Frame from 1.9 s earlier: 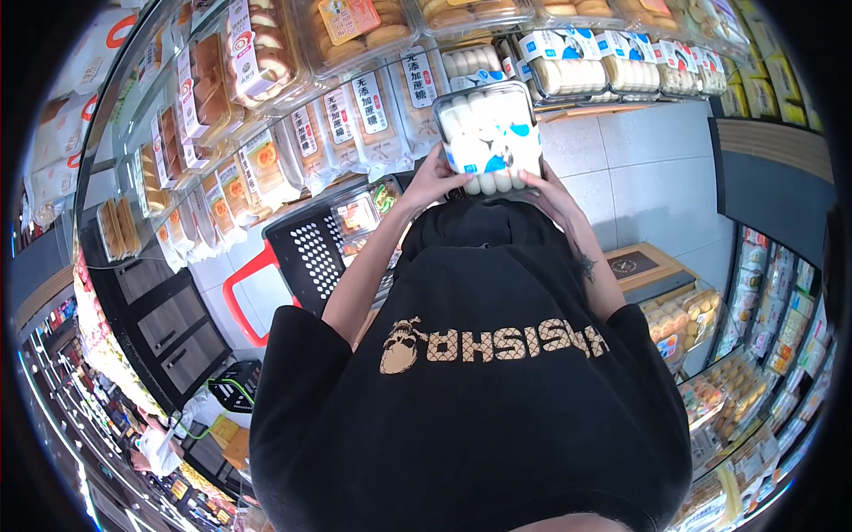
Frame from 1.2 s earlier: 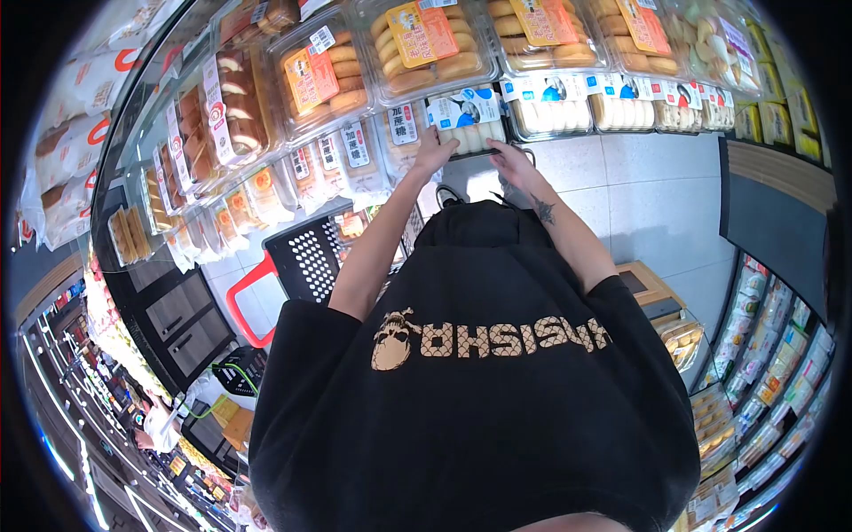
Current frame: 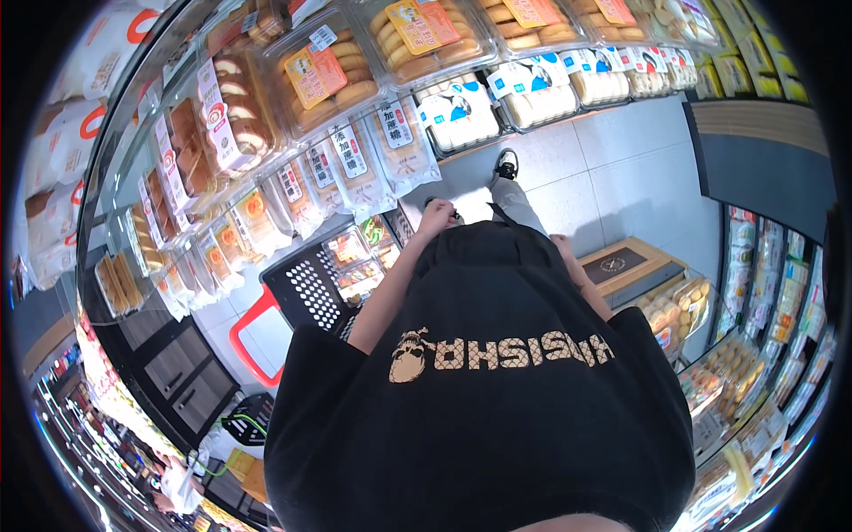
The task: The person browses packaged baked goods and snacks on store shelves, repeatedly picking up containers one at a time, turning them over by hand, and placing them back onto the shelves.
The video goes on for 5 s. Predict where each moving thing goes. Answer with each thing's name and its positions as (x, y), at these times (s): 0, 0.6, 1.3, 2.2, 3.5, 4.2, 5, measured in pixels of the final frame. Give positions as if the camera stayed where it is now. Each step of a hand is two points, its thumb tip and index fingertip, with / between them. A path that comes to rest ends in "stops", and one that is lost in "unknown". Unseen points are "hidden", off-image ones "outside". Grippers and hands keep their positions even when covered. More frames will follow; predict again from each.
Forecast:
clear box of cone-shaped cakes: (679, 19) (679, 19) (679, 19) (659, 1) (683, 36) outside (613, 1)
left hand: (452, 204)/(453, 206) (507, 131)/(480, 115) (519, 179)/(514, 178) (612, 8)/(593, 5) (673, 58)/(644, 24) outside (671, 59)/(637, 31)
right hand: (540, 240)/(539, 238) (528, 128)/(541, 102) (588, 226)/(584, 225) (667, 56)/(650, 50) (683, 77)/(672, 42) (670, 42)/(649, 13) (666, 39)/(666, 25)

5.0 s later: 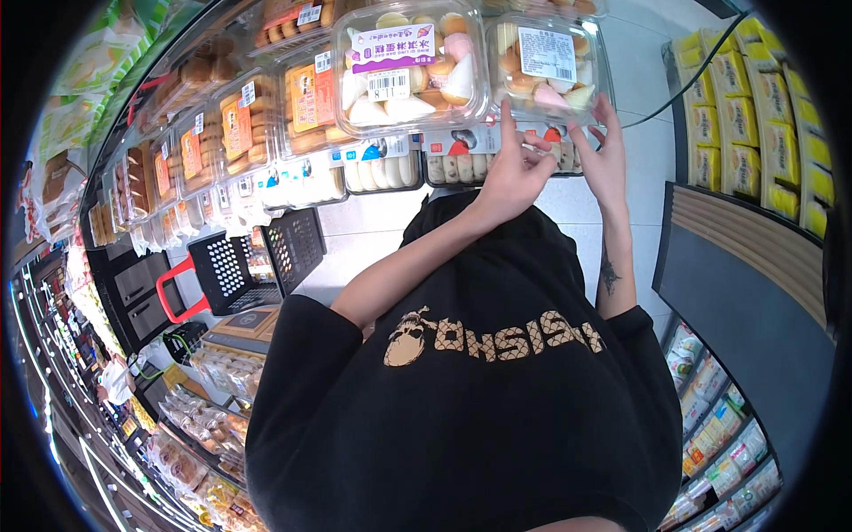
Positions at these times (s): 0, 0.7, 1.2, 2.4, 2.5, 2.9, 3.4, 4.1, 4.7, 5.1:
clear box of cone-shaped cakes with white info label: (546, 66) (554, 69) (554, 97) (565, 184) (562, 184) (557, 257) (573, 232) (559, 105) (554, 71) (547, 83)
left hand: (549, 161)/(502, 105) (545, 123)/(491, 79) (528, 169)/(491, 118) (523, 265)/(505, 178) (515, 262)/(498, 174) (512, 242)/(495, 188) (512, 231)/(507, 164) (517, 143)/(501, 131) (510, 141)/(495, 110) (472, 171)/(473, 164)
right hand: (576, 123)/(602, 98) (581, 139)/(599, 113) (593, 155)/(600, 138) (608, 247)/(620, 178) (594, 256)/(614, 185) (564, 220)/(600, 158) (588, 221)/(615, 168) (603, 143)/(606, 128) (576, 115)/(604, 96) (521, 187)/(533, 170)

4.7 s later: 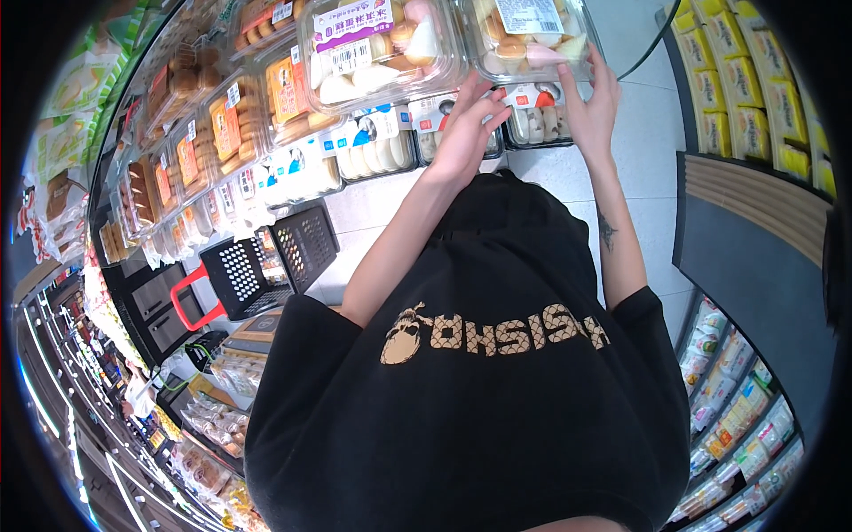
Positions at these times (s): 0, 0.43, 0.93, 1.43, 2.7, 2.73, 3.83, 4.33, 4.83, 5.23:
black tray of speckled cakes with red-and-white sleeve: (439, 126) (439, 126) (458, 121) (450, 149) (273, 341) (274, 340) (318, 352) (366, 282) (442, 167) (445, 127)
left hand: (495, 104)/(478, 78) (463, 143)/(467, 138) (429, 149)/(440, 154) (453, 194)/(459, 195) (339, 278)/(323, 233) (339, 278)/(325, 232) (327, 311)/(299, 278) (395, 284)/(397, 243) (442, 200)/(435, 161) (448, 164)/(426, 135)
right hand: (563, 71)/(590, 50) (518, 155)/(530, 137) (482, 139)/(475, 140) (493, 183)/(503, 165) (393, 316)/(416, 268) (394, 315)/(417, 269) (451, 246)/(483, 202) (454, 281)/(477, 223) (512, 175)/(510, 174) (501, 132)/(498, 134)

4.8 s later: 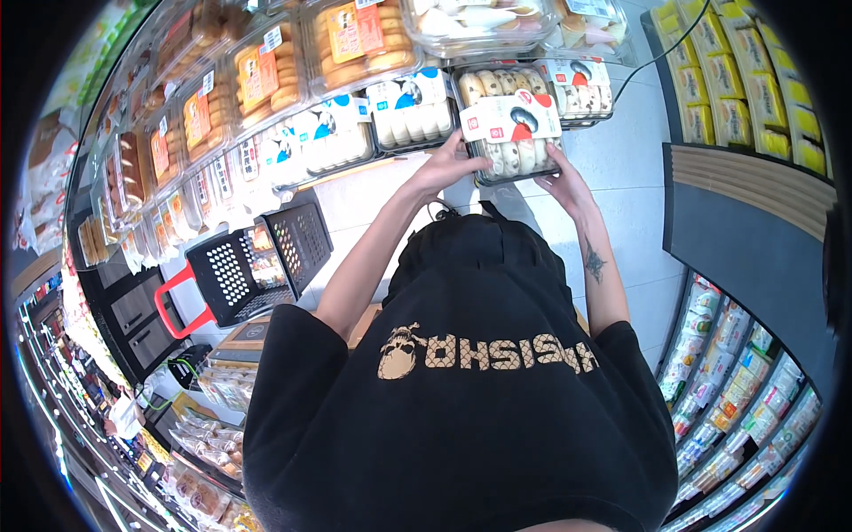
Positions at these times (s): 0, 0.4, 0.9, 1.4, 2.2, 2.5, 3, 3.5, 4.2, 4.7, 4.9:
black tray of speckled cakes with red-and-white sleeve: (510, 122) (504, 93) (497, 92) (497, 94) (495, 90) (494, 89) (488, 90) (488, 90) (488, 90) hidden hidden
left hand: (493, 164)/(477, 130) (497, 130)/(464, 107) (494, 137)/(467, 114) (507, 142)/(490, 113) (502, 150)/(495, 122) (502, 151)/(496, 128) (442, 211)/(442, 201) (420, 279)/(426, 280) (457, 286)/(463, 286) (399, 302)/(404, 295) (407, 305)/(412, 299)
right hand: (552, 145)/(540, 149) (539, 107)/(528, 112) (534, 105)/(528, 110) (539, 106)/(531, 109) (535, 106)/(526, 110) (535, 106)/(528, 109) (526, 205)/(536, 206) (549, 217)/(552, 219) (492, 176)/(496, 177) (379, 183)/(382, 174) (336, 214)/(339, 205)

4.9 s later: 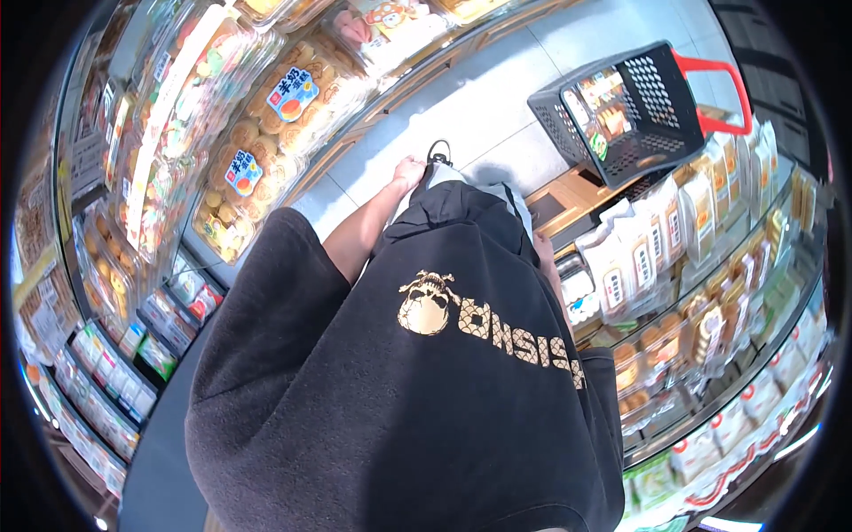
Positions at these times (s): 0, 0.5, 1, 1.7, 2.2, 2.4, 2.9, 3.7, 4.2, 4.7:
left hand: (424, 161)/(422, 164) (444, 177)/(444, 179) (470, 194)/(468, 194) (417, 123)/(417, 126) (292, 55)/(308, 34) (281, 58)/(293, 43) (288, 45)/(300, 36) (297, 39)/(309, 34) (373, 61)/(364, 42) (303, 52)/(307, 37)
right hand: (532, 233)/(532, 233) (577, 162)/(579, 173) (583, 158)/(581, 161) (562, 119)/(562, 129) outside outside outside outside outside outside

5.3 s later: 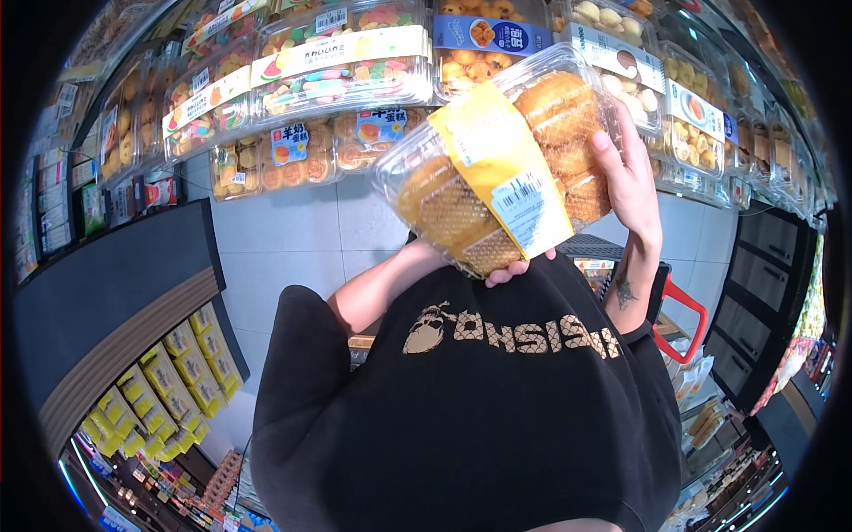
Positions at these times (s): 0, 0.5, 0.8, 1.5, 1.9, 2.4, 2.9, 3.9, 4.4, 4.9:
clear box of golden buns with yellow sleeve: (503, 166) (511, 157) (505, 152) (557, 149) (413, 197) (428, 187) (530, 83) (495, 43) (487, 27) (487, 27)
left hand: (499, 186)/(547, 248) (499, 169)/(549, 238) (494, 163)/(546, 235) (482, 143)/(518, 142) (475, 118)/(509, 100) (461, 142)/(490, 103) (492, 179)/(460, 94) (466, 127)/(442, 109) (442, 132)/(433, 112) (294, 138)/(297, 120)
right hand: (595, 134)/(594, 96) (601, 125)/(606, 103) (594, 116)/(600, 99) (631, 173)/(621, 107) (530, 333)/(576, 242) (531, 259)/(567, 216) (577, 163)/(560, 140) (541, 114)/(512, 125) (519, 96)/(495, 104) (450, 102)/(435, 107)

